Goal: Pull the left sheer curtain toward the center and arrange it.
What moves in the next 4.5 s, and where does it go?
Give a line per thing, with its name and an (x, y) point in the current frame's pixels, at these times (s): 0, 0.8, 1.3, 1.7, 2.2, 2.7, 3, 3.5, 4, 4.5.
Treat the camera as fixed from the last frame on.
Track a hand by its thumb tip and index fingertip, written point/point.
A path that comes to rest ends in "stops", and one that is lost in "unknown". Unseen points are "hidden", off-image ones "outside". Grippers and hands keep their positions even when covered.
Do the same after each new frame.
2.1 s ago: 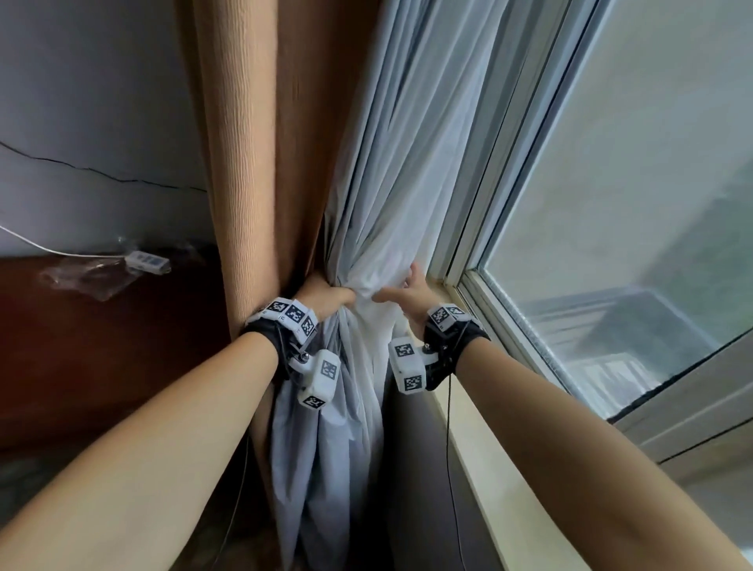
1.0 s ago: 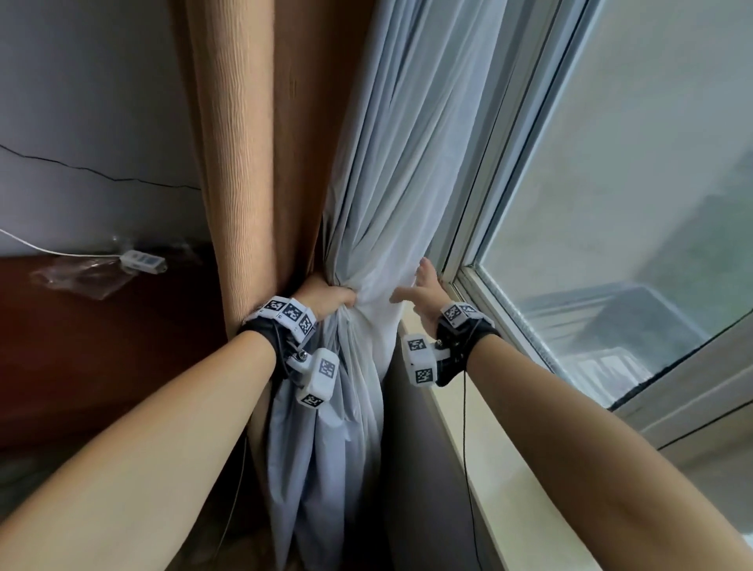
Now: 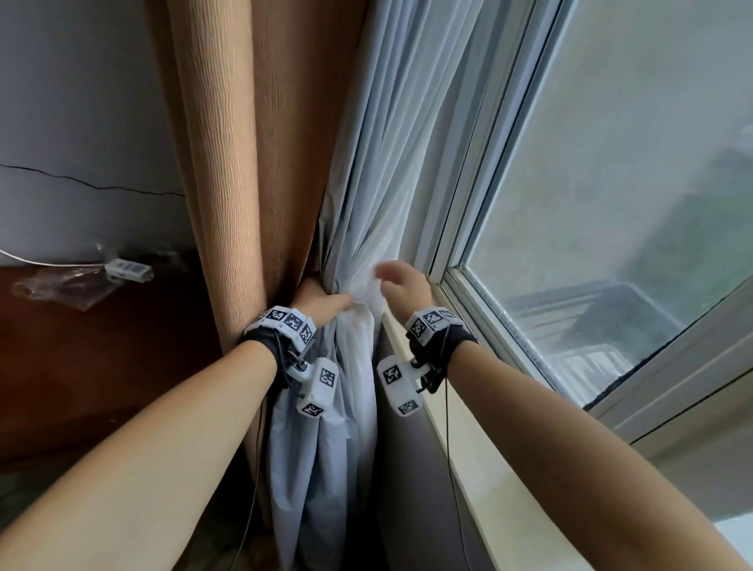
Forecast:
left hand: (355, 302)/(340, 285) (366, 297)/(344, 280) (365, 299)/(354, 282) (337, 302)/(334, 293) (360, 291)/(340, 277) (359, 291)/(339, 276) (342, 303)/(327, 291) (334, 301)/(328, 287) (369, 297)/(351, 286) (340, 305)/(338, 293)
right hand: (386, 291)/(374, 270) (369, 297)/(369, 287) (362, 297)/(340, 285) (365, 294)/(382, 263) (371, 287)/(373, 279) (373, 294)/(348, 285) (352, 298)/(378, 261) (373, 286)/(371, 288) (357, 291)/(355, 294) (358, 300)/(358, 286)

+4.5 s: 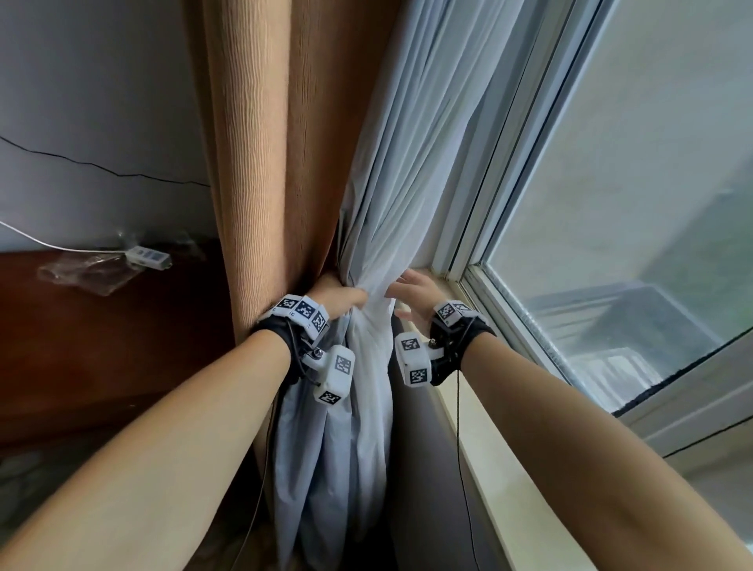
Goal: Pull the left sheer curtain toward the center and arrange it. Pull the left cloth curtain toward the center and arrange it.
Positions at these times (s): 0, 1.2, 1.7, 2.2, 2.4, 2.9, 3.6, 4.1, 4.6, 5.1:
white sheer curtain: (374, 257) (369, 259) (389, 256) (385, 262) (377, 265) (390, 261) (433, 274) (462, 298) (431, 313) (431, 307)
brown cloth curtain: (280, 188) (280, 188) (280, 188) (280, 188) (280, 188) (280, 188) (328, 242) (382, 265) (412, 326) (445, 303)
left hand: (362, 301)/(360, 288) (361, 308)/(356, 302) (400, 310)/(382, 281) (373, 308)/(368, 296) (368, 312)/(361, 301) (388, 296)/(372, 278) (369, 326)/(370, 326) (355, 315)/(355, 323) (375, 356)/(370, 362) (417, 340)/(397, 361)
right hand: (380, 297)/(380, 282) (376, 299)/(369, 286) (390, 285)/(391, 288) (410, 305)/(413, 272) (392, 309)/(380, 279) (381, 299)/(383, 284) (400, 309)/(407, 302) (432, 342)/(439, 331) (410, 353)/(420, 322) (410, 350)/(409, 324)

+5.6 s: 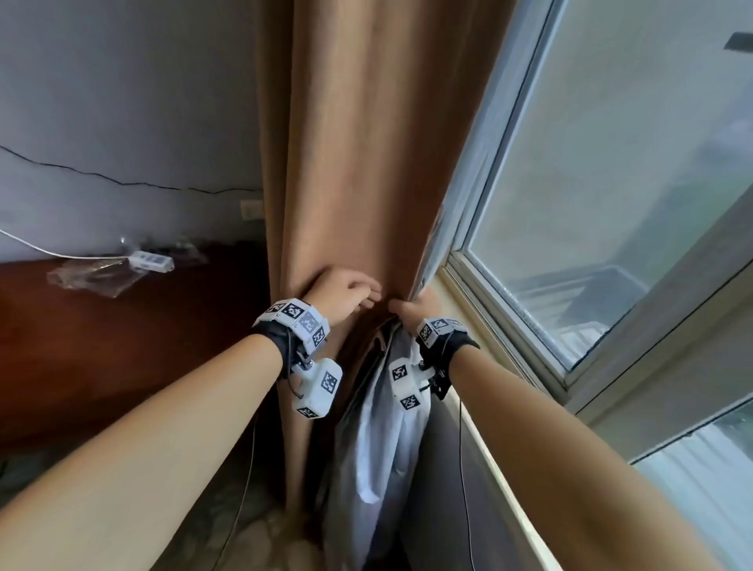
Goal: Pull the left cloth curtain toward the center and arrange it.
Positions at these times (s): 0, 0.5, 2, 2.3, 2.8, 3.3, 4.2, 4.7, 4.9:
white sheer curtain: (379, 418) (353, 431) (340, 436) (344, 432) (363, 429) (387, 429) (307, 416) (305, 415) (297, 420)
brown cloth curtain: (359, 200) (334, 210) (334, 207) (343, 206) (358, 208) (377, 204) (321, 195) (319, 193) (307, 198)
left hand: (362, 289)/(382, 293) (305, 276)/(297, 280) (323, 280)/(319, 283) (355, 289)/(352, 303) (339, 278)/(353, 280) (340, 252)/(331, 262) (325, 255)/(329, 262) (284, 228)/(272, 221) (312, 252)/(313, 251)
right hand: (388, 307)/(392, 300) (376, 303)/(383, 294) (368, 305)/(379, 292) (361, 310)/(365, 295) (372, 298)/(379, 289) (407, 302)/(411, 293) (352, 290)/(371, 285) (351, 291)/(371, 286) (347, 292)/(364, 286)

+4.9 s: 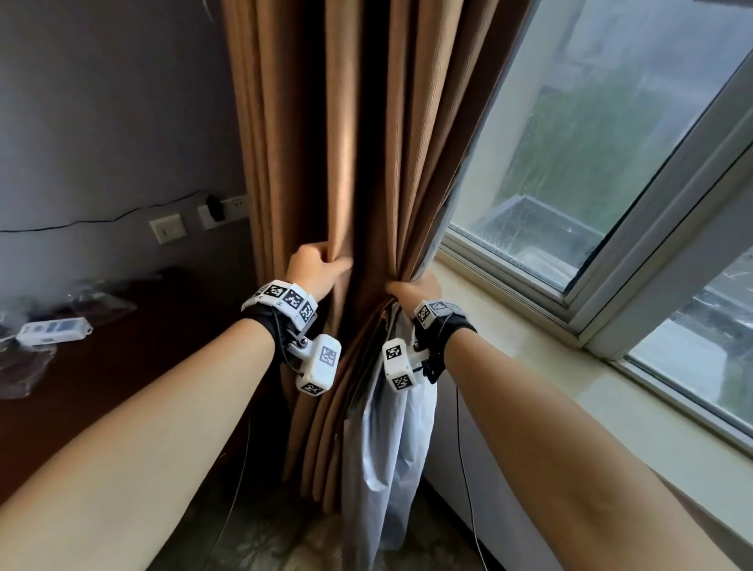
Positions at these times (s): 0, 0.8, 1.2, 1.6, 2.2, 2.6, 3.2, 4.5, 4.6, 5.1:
white sheer curtain: (388, 430) (409, 418) (426, 412) (407, 407) (368, 422) (347, 430) (331, 413) (336, 379) (327, 378) (320, 374)
brown cloth curtain: (355, 200) (369, 195) (375, 192) (375, 181) (356, 186) (353, 196) (352, 185) (353, 168) stops
left hand: (348, 258)/(344, 256) (344, 259)/(346, 260) (339, 243)/(338, 248) (388, 261)/(389, 268) (311, 240)/(282, 226) (316, 234)/(316, 237) (356, 257)/(369, 261) (348, 233)/(348, 233) (355, 237)/(360, 234) (325, 219)/(327, 218)
right hand: (386, 288)/(394, 276) (403, 279)/(415, 267) (411, 281)/(415, 269) (392, 286)/(397, 265) (384, 282)/(398, 270) (382, 282)/(397, 270) (350, 279)/(393, 259) (366, 253)/(389, 246) (360, 258)/(376, 246) (363, 253)/(384, 248)

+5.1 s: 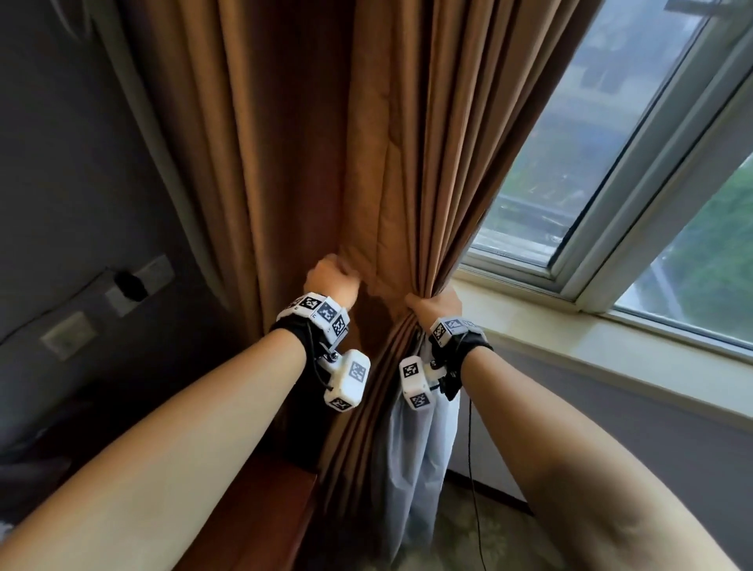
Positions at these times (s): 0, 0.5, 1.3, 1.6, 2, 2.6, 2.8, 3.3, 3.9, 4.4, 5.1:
white sheer curtain: (418, 447) (411, 447) (410, 449) (406, 445) (405, 451) (398, 464) (394, 460) (385, 433) (373, 426) (376, 432) (382, 434)
brown cloth curtain: (371, 206) (362, 204) (366, 201) (355, 200) (354, 205) (367, 209) (358, 207) (345, 196) (353, 189) (374, 195) (378, 204)
left hand: (356, 275)/(354, 272) (312, 264)/(306, 270) (366, 291)/(375, 288) (272, 288)/(238, 269) (318, 271)/(316, 278) (391, 301)/(389, 306) (349, 290)/(351, 291) (269, 243)/(205, 222) (315, 254)/(308, 271) (367, 274)/(372, 284) (365, 255)/(379, 250)
right hand: (406, 298)/(419, 285) (405, 298)/(417, 283) (398, 302)/(412, 283) (400, 299)/(412, 284) (398, 298)/(412, 280) (381, 308)/(421, 271) (375, 299)/(414, 274) (368, 291)/(391, 264) (356, 284)/(387, 257) (353, 309)/(365, 277) (375, 283)/(383, 272)

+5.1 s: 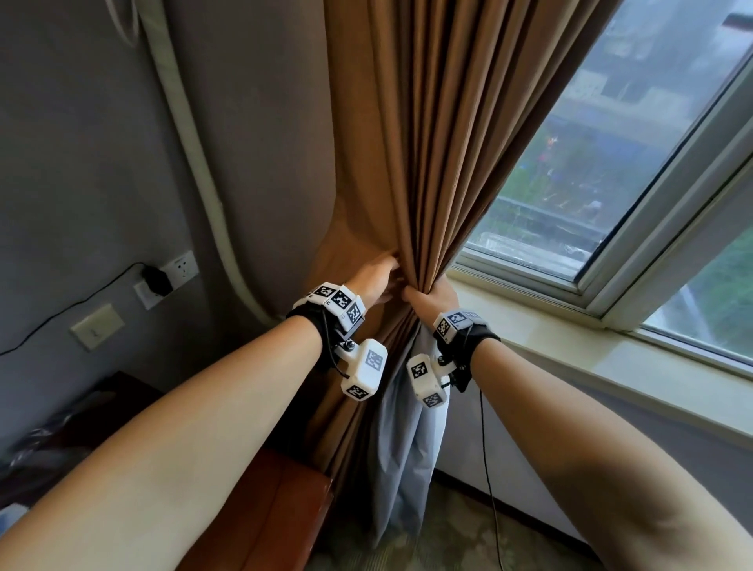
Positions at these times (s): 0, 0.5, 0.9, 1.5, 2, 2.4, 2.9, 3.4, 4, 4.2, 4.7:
white sheer curtain: (406, 445) (425, 424) (425, 412) (444, 411) (447, 418) (449, 427) (451, 418) (446, 412) (444, 417) (441, 419) (445, 424)
brown cloth curtain: (412, 212) (421, 218) (402, 219) (405, 217) (410, 221) (409, 226) (408, 228) (406, 228) (402, 234) stops
left hand: (398, 263)/(412, 259) (373, 224)/(379, 257) (358, 236)/(367, 253) (415, 301)/(372, 260) (433, 317)/(429, 327) (421, 322)/(411, 321) (413, 321)/(409, 320) (413, 317)/(409, 327) (403, 331)/(403, 331) (394, 329)/(394, 337) (410, 334)/(402, 346)
right hand: (404, 292)/(411, 281) (411, 310)/(412, 309) (398, 303)/(398, 294) (396, 288)/(393, 285) (403, 287)/(403, 284) (403, 289)/(408, 280) (404, 291)/(406, 284) (403, 283)/(409, 280) (403, 284)/(413, 284) (402, 286)/(408, 284) (402, 293)/(409, 289)

